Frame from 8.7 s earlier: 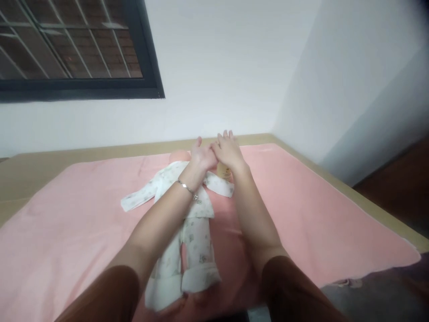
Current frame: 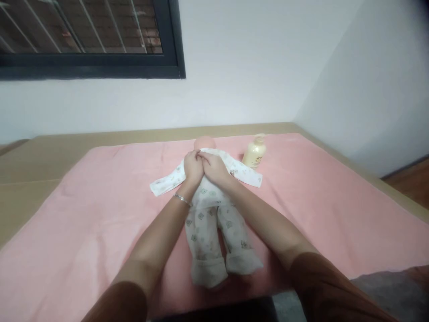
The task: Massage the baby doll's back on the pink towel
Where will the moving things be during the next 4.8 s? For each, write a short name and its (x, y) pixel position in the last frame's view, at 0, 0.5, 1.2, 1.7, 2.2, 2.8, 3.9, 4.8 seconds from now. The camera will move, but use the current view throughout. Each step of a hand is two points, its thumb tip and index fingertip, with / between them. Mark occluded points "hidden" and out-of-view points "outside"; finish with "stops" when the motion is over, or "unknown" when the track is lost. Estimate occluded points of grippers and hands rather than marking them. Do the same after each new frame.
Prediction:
left hand: (197, 156)/(203, 154) (197, 158)/(201, 156) (192, 159)/(199, 158) (193, 158)/(199, 159) (193, 159)/(198, 158) (193, 161)/(197, 157) (193, 161)/(198, 156) (197, 158)/(199, 162)
right hand: (203, 158)/(192, 154) (205, 162)/(200, 154) (201, 174)/(193, 164) (200, 173)/(199, 159) (205, 166)/(210, 154) (208, 162)/(213, 152) (207, 162)/(217, 153) (206, 167)/(212, 157)

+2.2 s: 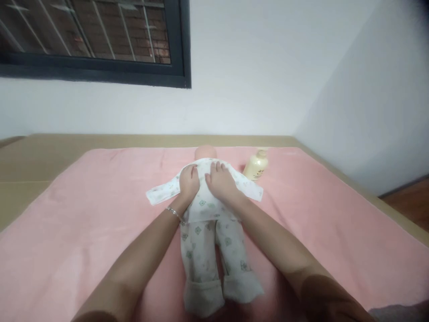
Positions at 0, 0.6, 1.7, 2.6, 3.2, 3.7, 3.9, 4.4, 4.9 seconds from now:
left hand: (194, 168)/(199, 167) (194, 171)/(198, 166) (194, 170)/(199, 165) (198, 167)/(199, 172) (204, 171)/(204, 173) (209, 179)/(210, 174) (200, 170)/(204, 172) (209, 177)/(209, 169) (202, 170)/(202, 169)
right hand: (206, 177)/(212, 165) (209, 172)/(215, 162) (208, 172)/(219, 163) (207, 178)/(214, 167) (210, 176)/(215, 170) (212, 168)/(214, 164) (210, 174)/(214, 171) (214, 168)/(214, 169) (208, 175)/(204, 167)

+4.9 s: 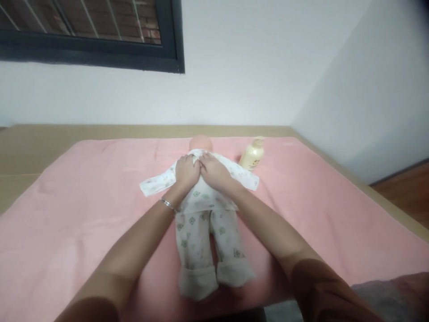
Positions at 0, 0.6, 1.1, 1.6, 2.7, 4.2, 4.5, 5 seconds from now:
right hand: (202, 166)/(198, 158) (206, 161)/(209, 158) (204, 161)/(205, 153) (204, 162)/(207, 162) (205, 163)/(203, 156) (205, 162)/(205, 153) (204, 162)/(205, 153) (204, 160)/(209, 153)

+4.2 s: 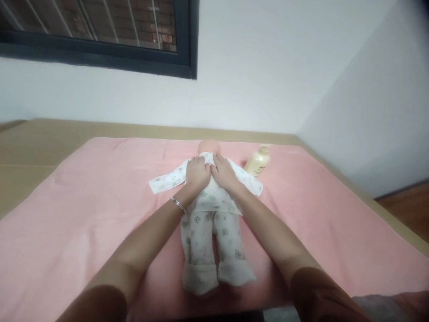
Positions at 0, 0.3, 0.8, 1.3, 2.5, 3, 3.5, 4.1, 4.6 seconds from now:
right hand: (213, 164)/(213, 155) (211, 164)/(212, 155) (212, 163)/(216, 156) (213, 165)/(217, 164) (214, 161)/(213, 158) (210, 168)/(213, 165) (214, 163)/(214, 161) (212, 163)/(213, 161) (213, 163)/(218, 157)

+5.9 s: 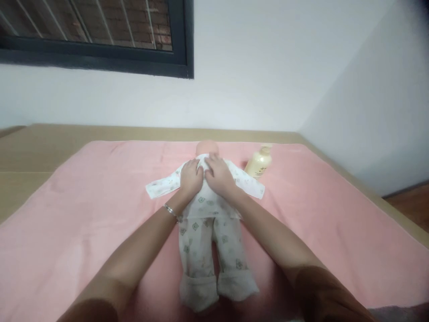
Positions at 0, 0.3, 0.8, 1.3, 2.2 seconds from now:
baby doll in white patterned pajamas: (208, 205) (208, 205) (208, 205) (216, 202) (216, 202)
left hand: (199, 167)/(201, 161) (200, 167)/(201, 161) (199, 166)/(201, 160) (198, 145)/(207, 144) (236, 140)/(240, 142)
right hand: (208, 170)/(204, 158) (208, 168)/(202, 160) (206, 172)/(202, 162) (247, 140)/(237, 129) (251, 140)/(251, 145)

